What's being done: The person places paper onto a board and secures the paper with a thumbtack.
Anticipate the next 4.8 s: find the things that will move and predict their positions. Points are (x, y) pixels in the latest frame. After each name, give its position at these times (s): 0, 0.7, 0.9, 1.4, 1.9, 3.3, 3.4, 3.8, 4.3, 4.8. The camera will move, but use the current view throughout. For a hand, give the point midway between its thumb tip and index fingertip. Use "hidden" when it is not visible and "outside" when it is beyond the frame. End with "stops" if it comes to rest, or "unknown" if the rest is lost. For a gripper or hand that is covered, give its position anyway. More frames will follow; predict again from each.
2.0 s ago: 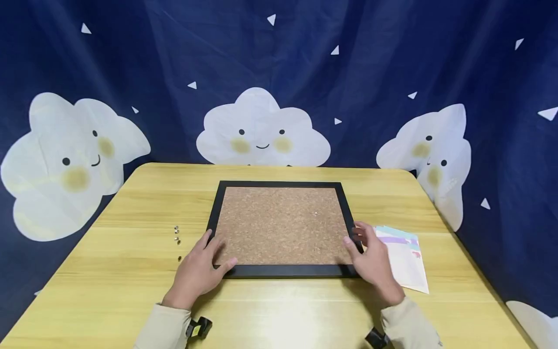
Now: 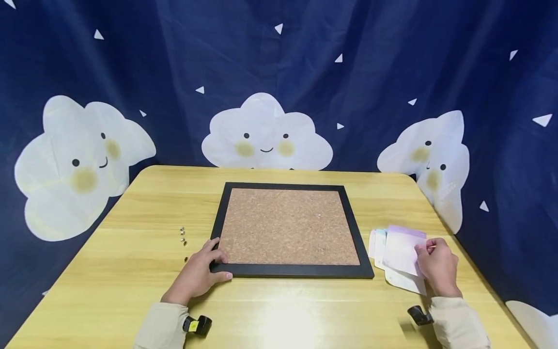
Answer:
white note paper with purple header: (404, 250) (395, 240) (391, 239) (385, 238) (379, 235) (358, 233) (356, 233) (349, 233) (345, 235) (343, 236)
right hand: (424, 248) (410, 238) (407, 237) (400, 235) (393, 232) (370, 227) (368, 227) (361, 227) (357, 229) (354, 231)

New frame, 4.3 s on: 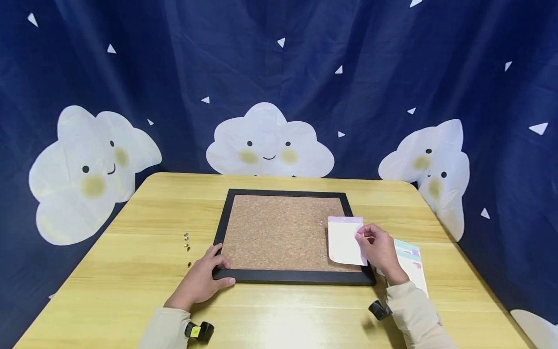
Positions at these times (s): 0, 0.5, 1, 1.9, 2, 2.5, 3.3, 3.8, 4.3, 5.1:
white note paper with purple header: (347, 240) (344, 241) (340, 243) (336, 248) stops
right hand: (358, 235) (356, 236) (351, 239) (343, 247) stops

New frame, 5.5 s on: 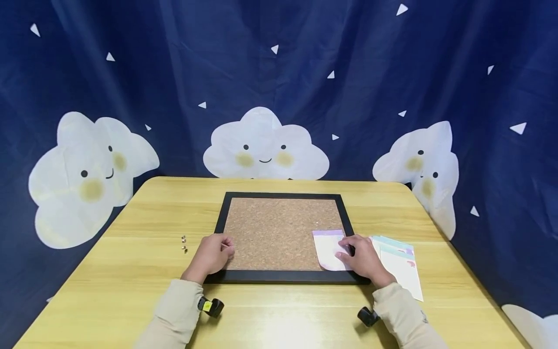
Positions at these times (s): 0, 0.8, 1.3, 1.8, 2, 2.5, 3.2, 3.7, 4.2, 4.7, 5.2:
small metal thumbtack: hidden (257, 233) (270, 227) (272, 222) (273, 222) (286, 213) (300, 213) (310, 221) (324, 228) (332, 233) (331, 233)
left hand: (230, 251) (255, 235) (263, 223) (270, 221) (270, 219) (268, 210) (288, 210) (309, 221) (322, 225) (333, 232) (331, 235)

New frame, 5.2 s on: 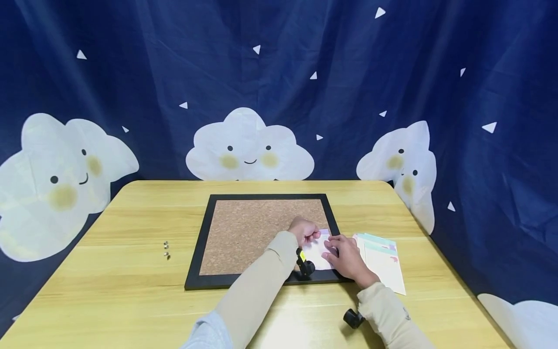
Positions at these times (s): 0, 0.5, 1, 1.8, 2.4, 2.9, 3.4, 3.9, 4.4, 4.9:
left hand: (318, 235) (314, 236) (313, 237) (310, 237) (310, 233) (306, 237) (299, 243) (264, 246) (224, 256) (215, 272)
right hand: (323, 250) (323, 250) (323, 250) (323, 251) (321, 252) (323, 251) (329, 250) (348, 242) (372, 246) (382, 260)

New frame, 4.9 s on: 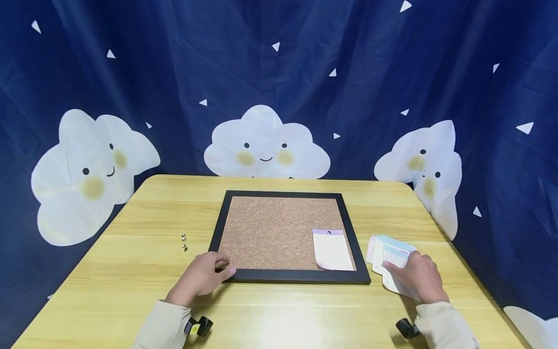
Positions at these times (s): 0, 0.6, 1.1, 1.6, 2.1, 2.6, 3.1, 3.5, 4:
white note paper with green header: (398, 268) (402, 267) (404, 270) (401, 260) (390, 246) (378, 242) (366, 242) (356, 238) (346, 239)
right hand: (399, 264) (407, 261) (417, 255) (413, 248) (403, 243) (389, 241) (377, 240) (367, 238) (356, 240)

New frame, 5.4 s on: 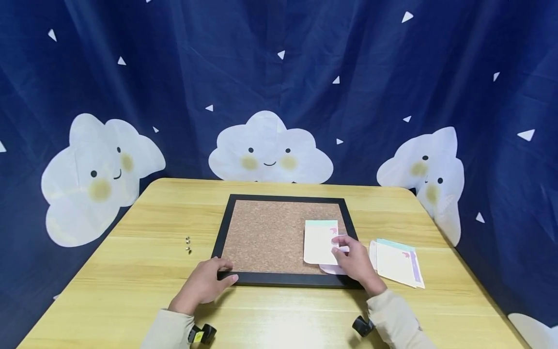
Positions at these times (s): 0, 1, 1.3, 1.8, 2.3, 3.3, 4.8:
white note paper with green header: (321, 242) (306, 246) (302, 247) (298, 251) stops
left hand: (233, 272) (232, 273) (232, 275) (232, 275) (232, 274) (232, 272) (193, 256)
right hand: (333, 247) (316, 250) (311, 251) (306, 257) stops

